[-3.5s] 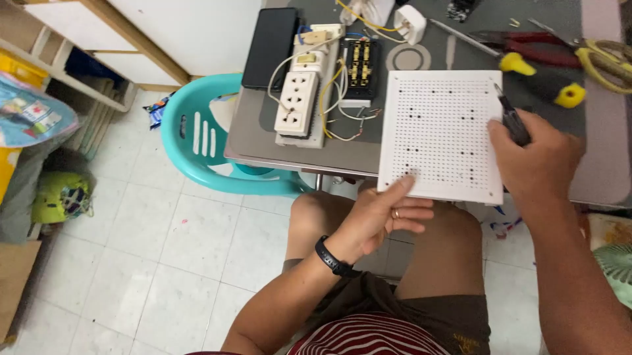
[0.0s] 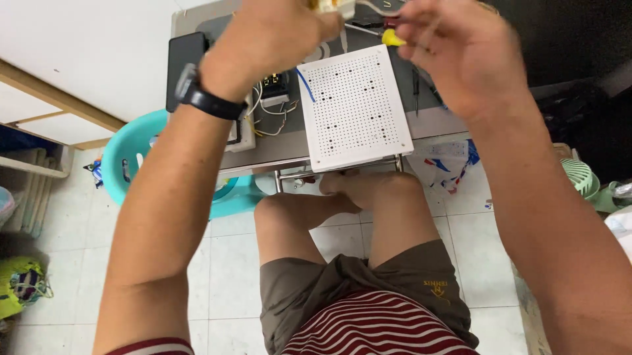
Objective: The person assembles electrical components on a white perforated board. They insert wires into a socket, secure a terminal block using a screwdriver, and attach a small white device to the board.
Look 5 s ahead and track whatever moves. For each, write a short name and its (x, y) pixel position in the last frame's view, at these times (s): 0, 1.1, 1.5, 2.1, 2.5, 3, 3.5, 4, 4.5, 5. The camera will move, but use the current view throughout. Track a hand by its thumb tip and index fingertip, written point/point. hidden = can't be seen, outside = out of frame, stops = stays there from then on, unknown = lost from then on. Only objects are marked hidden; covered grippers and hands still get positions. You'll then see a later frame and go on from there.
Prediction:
cream fuse holder with blue and white wires: hidden (327, 42) (324, 45) (329, 44) (324, 41) (329, 38) (330, 45) (340, 56) (346, 55) (332, 40)
right hand: (435, 8)/(417, 14) (363, 41)/(363, 34) (359, 45)/(354, 41) (361, 42)/(359, 35) (358, 46)/(352, 39) (365, 41)/(358, 34) (386, 44)/(381, 37) (392, 52)/(388, 40) (414, 40)/(403, 36) (400, 52)/(387, 52)

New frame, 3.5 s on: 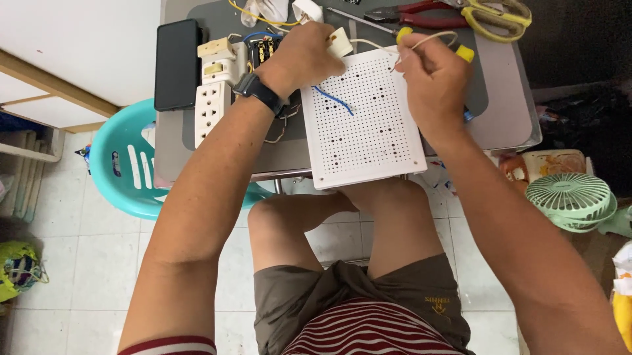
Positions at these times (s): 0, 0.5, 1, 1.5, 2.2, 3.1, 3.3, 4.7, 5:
white perforated board: (362, 118) (362, 118) (362, 118) (360, 119) (363, 113) (363, 127) (365, 131) (384, 127) (383, 131)
cream fuse holder with blue and white wires: (339, 43) (350, 56) (356, 55) (341, 37) (339, 27) (332, 35) (335, 36) (328, 31) (341, 117)
left hand: (333, 66)/(329, 60) (353, 81)/(345, 63) (364, 77)/(355, 62) (347, 54)/(331, 55) (356, 49)/(328, 59) (348, 61)/(324, 67) (348, 63)/(330, 66) (315, 68)/(314, 33) (323, 92)/(302, 124)
right hand: (405, 49)/(399, 40) (410, 59)/(407, 45) (437, 47)/(425, 41) (421, 61)/(405, 59) (449, 51)/(440, 44) (422, 72)/(414, 68) (421, 73)/(415, 77) (435, 68)/(458, 39) (434, 72)/(454, 44)

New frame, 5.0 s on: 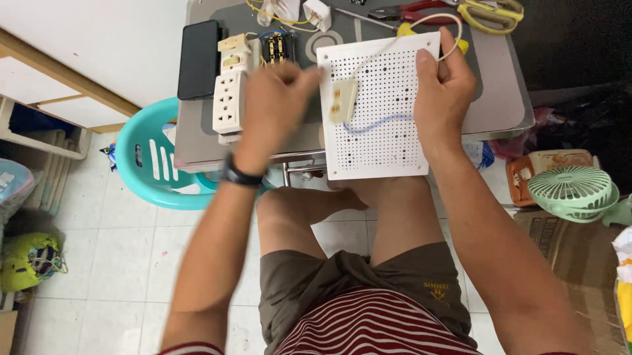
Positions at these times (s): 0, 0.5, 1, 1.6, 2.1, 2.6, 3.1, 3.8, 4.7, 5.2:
cream fuse holder with blue and white wires: (343, 101) (373, 199) (411, 202) (402, 193) (405, 195) (408, 203) (412, 213) (308, 65) (323, 120) (351, 138)
left hand: (325, 72)/(306, 101) (390, 192)/(385, 189) (357, 277)/(368, 266) (402, 222)/(390, 190) (388, 199)/(362, 192) (386, 194)/(400, 184) (388, 247)/(392, 218) (324, 87)/(330, 90) (335, 72)/(336, 82) (338, 84)/(337, 90)
right hand: (425, 55)/(444, 32) (428, 57)/(445, 33) (427, 58)/(444, 38) (422, 61)/(416, 56) (423, 64)/(419, 48) (420, 63)/(419, 51) (422, 64)/(431, 45) stops

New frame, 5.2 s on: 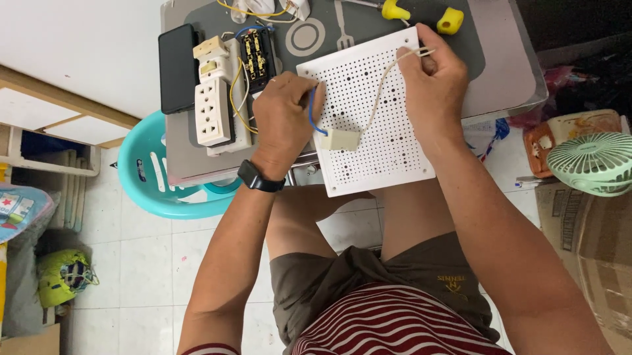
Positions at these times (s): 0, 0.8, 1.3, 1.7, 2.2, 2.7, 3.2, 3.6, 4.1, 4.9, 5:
white perforated board: (369, 113) (373, 122) (368, 126) (371, 105) (376, 77) (339, 153) (399, 68) (390, 64) (384, 77) (368, 85) (360, 92)
cream fuse holder with blue and white wires: (341, 140) (346, 110) (339, 110) (273, 111) (310, 98) (321, 131) (321, 111) (341, 110) (290, 95) (326, 139) (317, 130)
right hand: (406, 52)/(417, 27) (417, 64)/(419, 52) unknown

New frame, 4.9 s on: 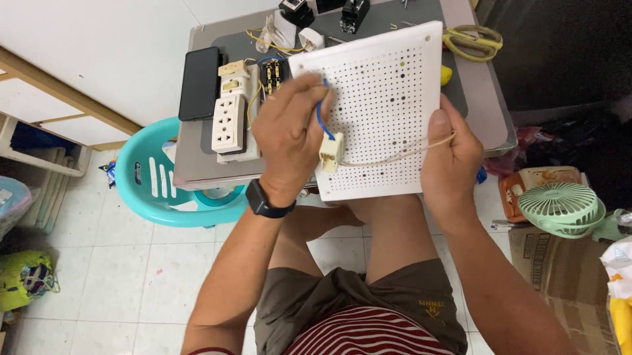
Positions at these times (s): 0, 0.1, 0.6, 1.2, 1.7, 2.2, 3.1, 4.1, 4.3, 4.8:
white perforated board: (370, 113) (363, 119) (358, 107) (356, 117) (353, 122) (359, 131) (363, 154) (339, 120) (352, 130) (363, 153)
cream fuse holder with blue and white wires: (332, 152) (325, 143) (318, 130) (328, 154) (325, 159) (323, 164) (301, 146) (309, 21) (329, 37) (366, 76)
left hand: (327, 89)/(323, 89) (320, 85)/(320, 83) (311, 81)/(318, 80) (320, 95)/(315, 91) (316, 102)/(313, 96) (317, 108)/(314, 101) (307, 108)/(312, 108) (266, 80)/(267, 73) (284, 89)/(282, 82) (317, 108)/(315, 105)
right hand: (437, 115)/(433, 93) (434, 118)/(427, 95) (501, 100)/(503, 55) (448, 97)/(442, 87) (442, 100)/(434, 90) (431, 92)/(434, 75) (442, 107)/(447, 62) (398, 155)/(401, 164) (410, 175)/(409, 174) (408, 109)/(395, 99)

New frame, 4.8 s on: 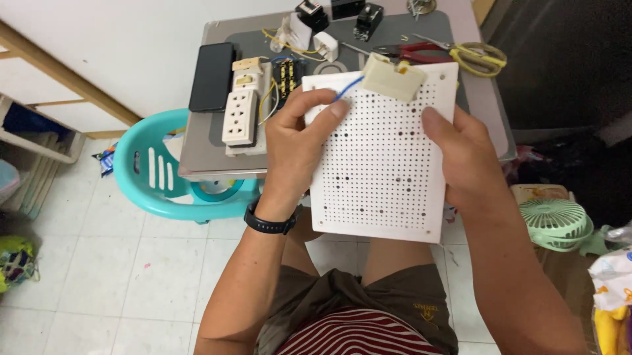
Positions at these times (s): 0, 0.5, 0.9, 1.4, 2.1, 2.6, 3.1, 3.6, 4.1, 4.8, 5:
white perforated board: (381, 153) (389, 165) (392, 169) (380, 165) (382, 152) (388, 162) (393, 166) (385, 154) (380, 154) (382, 158) (380, 159)
cream fuse holder with blue and white wires: (393, 78) (394, 97) (382, 110) (366, 114) (370, 121) (377, 126) (385, 130) (377, 110) stops
left hand: (343, 106)/(340, 102) (353, 123)/(346, 100) (354, 125)/(353, 116) (358, 128)/(360, 100) (361, 124)/(359, 105) (366, 130)/(365, 110) (373, 135)/(371, 116) (371, 123)/(371, 100) (369, 120)/(369, 101) (369, 121)/(370, 106) (364, 124)/(359, 100)
right hand: (428, 113)/(413, 104) (436, 126)/(422, 107) (433, 129)/(419, 109) (414, 125)/(401, 109) (418, 129)/(414, 111) (426, 139)/(420, 117) (434, 142)/(431, 116) (403, 107)/(415, 91) (391, 103)/(410, 117) (383, 113)/(378, 100) (384, 114)/(379, 102)

